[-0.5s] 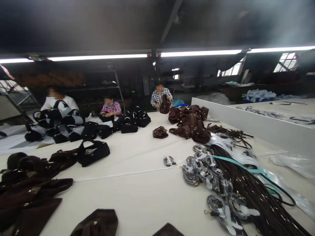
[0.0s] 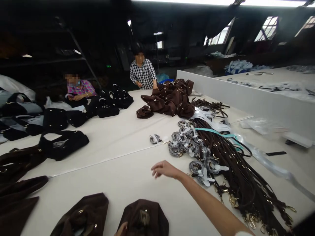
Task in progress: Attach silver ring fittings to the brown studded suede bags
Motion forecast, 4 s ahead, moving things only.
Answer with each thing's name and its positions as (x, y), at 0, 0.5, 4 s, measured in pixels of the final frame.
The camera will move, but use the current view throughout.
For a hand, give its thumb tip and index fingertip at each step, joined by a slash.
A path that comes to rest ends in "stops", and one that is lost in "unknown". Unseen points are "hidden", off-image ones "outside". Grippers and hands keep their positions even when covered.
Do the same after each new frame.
right hand: (155, 174)/(151, 174) (150, 144)/(151, 144) outside

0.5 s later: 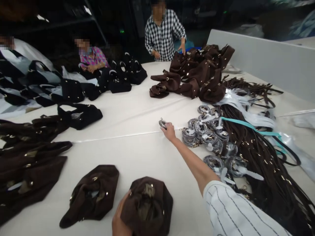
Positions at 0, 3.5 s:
right hand: (163, 129)/(164, 128) outside

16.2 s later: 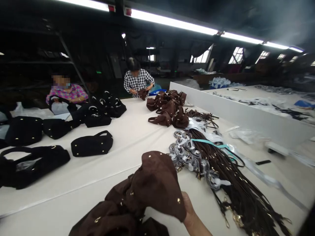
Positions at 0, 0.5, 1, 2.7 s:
brown studded suede bag: (157, 185) (174, 227) outside outside

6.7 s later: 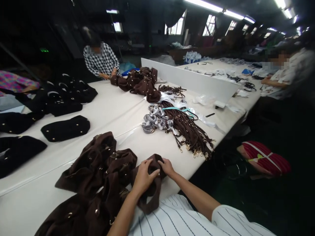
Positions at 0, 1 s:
brown studded suede bag: (150, 182) (157, 169)
left hand: (155, 170)/(152, 158) (147, 169)/(149, 158)

